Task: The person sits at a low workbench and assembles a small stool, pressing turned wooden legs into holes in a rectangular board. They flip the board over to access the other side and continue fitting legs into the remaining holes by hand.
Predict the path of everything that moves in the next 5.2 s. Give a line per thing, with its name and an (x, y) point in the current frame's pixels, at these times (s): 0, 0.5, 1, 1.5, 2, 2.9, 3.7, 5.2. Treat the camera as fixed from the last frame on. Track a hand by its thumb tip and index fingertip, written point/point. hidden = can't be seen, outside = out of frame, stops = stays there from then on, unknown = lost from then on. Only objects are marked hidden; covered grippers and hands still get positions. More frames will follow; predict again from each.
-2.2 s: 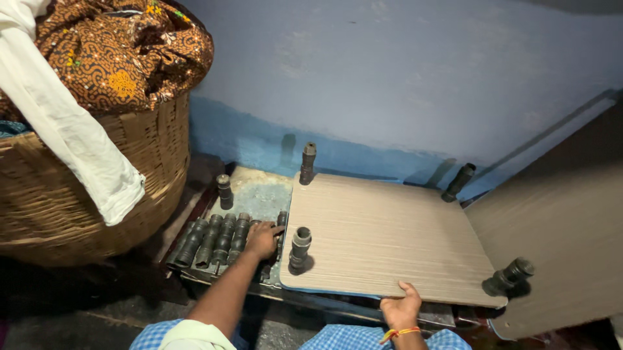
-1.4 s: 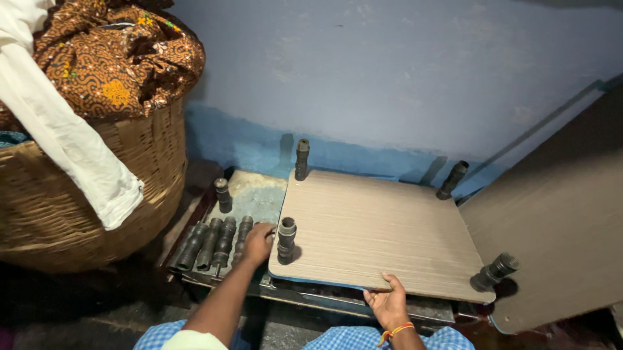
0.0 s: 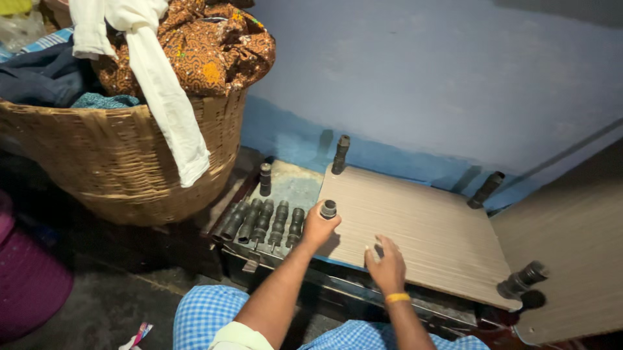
black turned leg with threaded tip: (249, 221) (249, 221) (249, 221) (249, 221) (240, 219) (308, 257) (361, 239) (355, 243)
left hand: (338, 215)/(333, 212) (335, 218)/(328, 206) (245, 241)/(241, 225) (240, 233)/(239, 225) (229, 227)/(225, 219) (284, 246)/(288, 240) (322, 228)/(312, 204) (337, 217)/(329, 204)
right hand: (368, 248)/(377, 234) (349, 246)/(364, 228) (350, 246)/(364, 229) (351, 247)/(365, 229) (351, 247)/(366, 229) (328, 284)/(334, 250) (357, 252)/(349, 241) (362, 250)/(347, 249)

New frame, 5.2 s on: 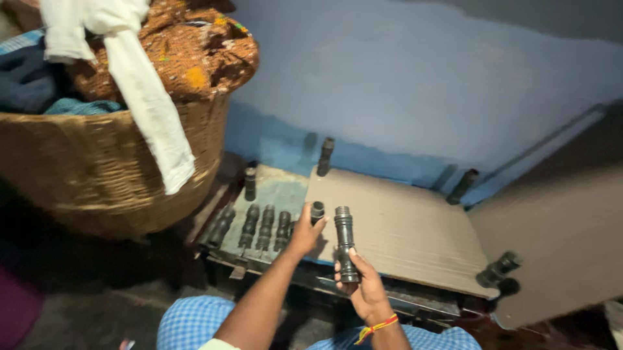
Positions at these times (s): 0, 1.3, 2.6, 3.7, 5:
black turned leg with threaded tip: (346, 244) (321, 267) (306, 268) (286, 252) (304, 202)
black turned leg with flat pale end: (221, 227) (227, 226) (335, 276) (334, 183) (326, 185)
left hand: (327, 219)/(317, 206) (217, 238)/(217, 232) (310, 275)/(313, 274) (298, 263)/(301, 254) (325, 220)/(316, 205)
right hand: (353, 251)/(338, 250) (324, 273)/(317, 278) (324, 295)/(320, 285) (327, 191)/(330, 176) (318, 195)/(326, 166)

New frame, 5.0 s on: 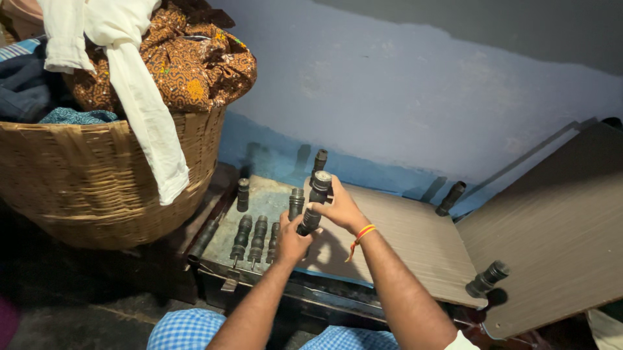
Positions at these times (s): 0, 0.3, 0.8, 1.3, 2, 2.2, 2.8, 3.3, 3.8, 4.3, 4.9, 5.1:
right hand: (309, 207)/(317, 179) (308, 208)/(316, 182) (310, 210)/(313, 183) (312, 212)/(315, 186) (307, 213)/(316, 190) (307, 216)/(319, 186) (312, 214)/(318, 182) (300, 210)/(317, 183) (302, 205)/(318, 193) (305, 208)/(318, 191) (301, 199)/(305, 200) (302, 193)/(305, 198)

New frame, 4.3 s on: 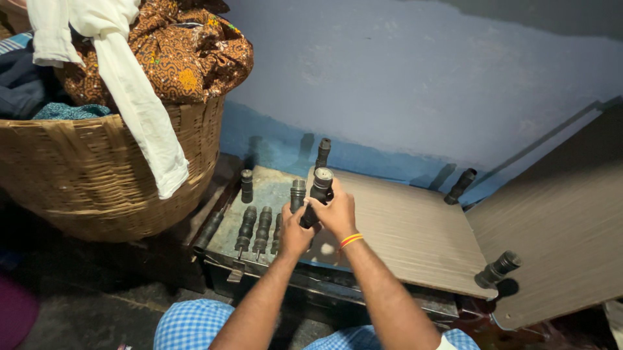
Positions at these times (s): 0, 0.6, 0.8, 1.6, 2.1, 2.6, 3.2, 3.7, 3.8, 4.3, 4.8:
black turned leg with threaded tip: (297, 204) (297, 205) (297, 204) (288, 217) (288, 248) (321, 259) (363, 260) (356, 268) (354, 270) (352, 271) (346, 276)
left hand: (320, 226)/(310, 208) (319, 227)/(307, 211) (313, 224)/(309, 210) (307, 224)/(304, 215) (252, 238)/(298, 231) (292, 269)/(305, 265) (286, 275)/(281, 258) (291, 264)/(289, 248) (290, 263)/(286, 248) (288, 262)/(279, 259) (288, 261)/(281, 259)
right hand: (308, 201)/(321, 184) (303, 192)/(308, 193) (304, 186)/(308, 192) (318, 200)/(325, 194) (301, 255)/(299, 254) (319, 285)/(322, 260) (348, 265)/(355, 270) (343, 274)/(349, 278) (343, 275)/(346, 278) (341, 277)/(345, 279) (344, 282)/(343, 284)

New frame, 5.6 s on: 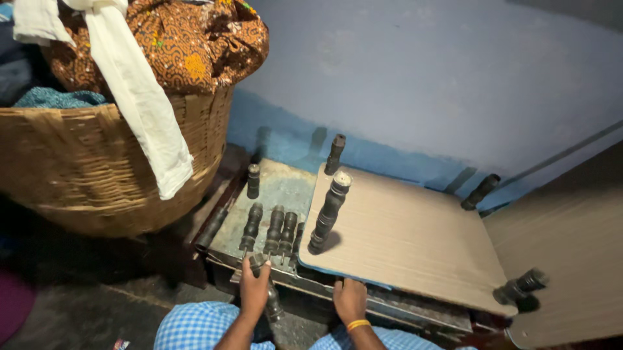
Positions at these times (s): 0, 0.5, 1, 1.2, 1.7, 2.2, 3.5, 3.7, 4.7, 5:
black turned leg with threaded tip: (266, 288) (264, 284) (268, 282) (268, 282) (269, 292) (292, 318) (325, 326) (305, 315) (230, 219) (230, 216)
black turned leg with metal bolt: hidden hidden hidden hidden (343, 310) (361, 313) (339, 313) (321, 306) (245, 227) (239, 226)
left hand: (268, 262)/(257, 254) (271, 261)/(260, 251) (275, 258)/(265, 248) (275, 260)/(265, 250) (272, 267)/(266, 262) (309, 289)/(305, 280) (346, 300)/(336, 288) (321, 284)/(312, 274) (246, 213)/(227, 201) (247, 207)/(227, 197)
right hand: (337, 281)/(342, 280) (321, 247)/(329, 239) (326, 265)/(329, 262) (329, 282)/(332, 279) (372, 327)/(362, 313) (389, 326)/(366, 327) (341, 349)/(340, 321) (339, 336)/(332, 318) (336, 330)/(328, 318) (336, 330)/(329, 317)

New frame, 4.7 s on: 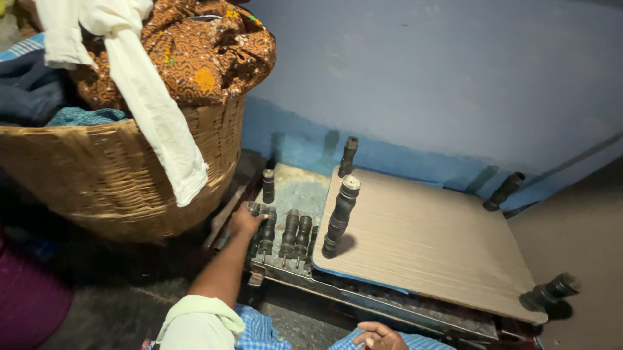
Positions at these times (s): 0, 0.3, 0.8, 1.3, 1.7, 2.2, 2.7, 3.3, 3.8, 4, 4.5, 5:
rectangular wooden board with legs: (423, 243) (423, 243) (423, 243) (423, 243) (423, 243) (423, 243) (431, 250) (458, 256) (455, 244) (453, 243) (437, 245) (426, 238)
black turned leg with threaded tip: (252, 224) (252, 221) (307, 248) (477, 297) (544, 334) (524, 322) (517, 340) (576, 346) (592, 308) (587, 308) (551, 330) (530, 330)
black turned leg with flat pale end: (345, 200) (345, 200) (345, 200) (345, 200) (345, 200) (345, 200) (345, 200) (364, 159) (378, 134) (373, 134) (351, 161) (342, 173)
left hand: (267, 217)/(249, 206) (268, 211)/(249, 203) (313, 215)/(311, 219) (345, 257)/(314, 225) (357, 272)/(340, 263) (386, 288)/(375, 284) (371, 276)/(375, 281) (363, 253)/(369, 257) (372, 224)/(378, 229) (370, 230)/(374, 233) (360, 249)/(368, 254) (355, 254)/(361, 259)
right hand: (360, 331)/(352, 319) (360, 332)/(353, 319) (355, 301)/(352, 278) (446, 301)/(459, 306) (505, 319)/(530, 324) (487, 316)/(504, 322) (499, 317)/(500, 321) (538, 317)/(546, 326) (549, 286)/(563, 295) (545, 286)/(561, 296) (516, 303)/(524, 311) (500, 304)/(502, 310)

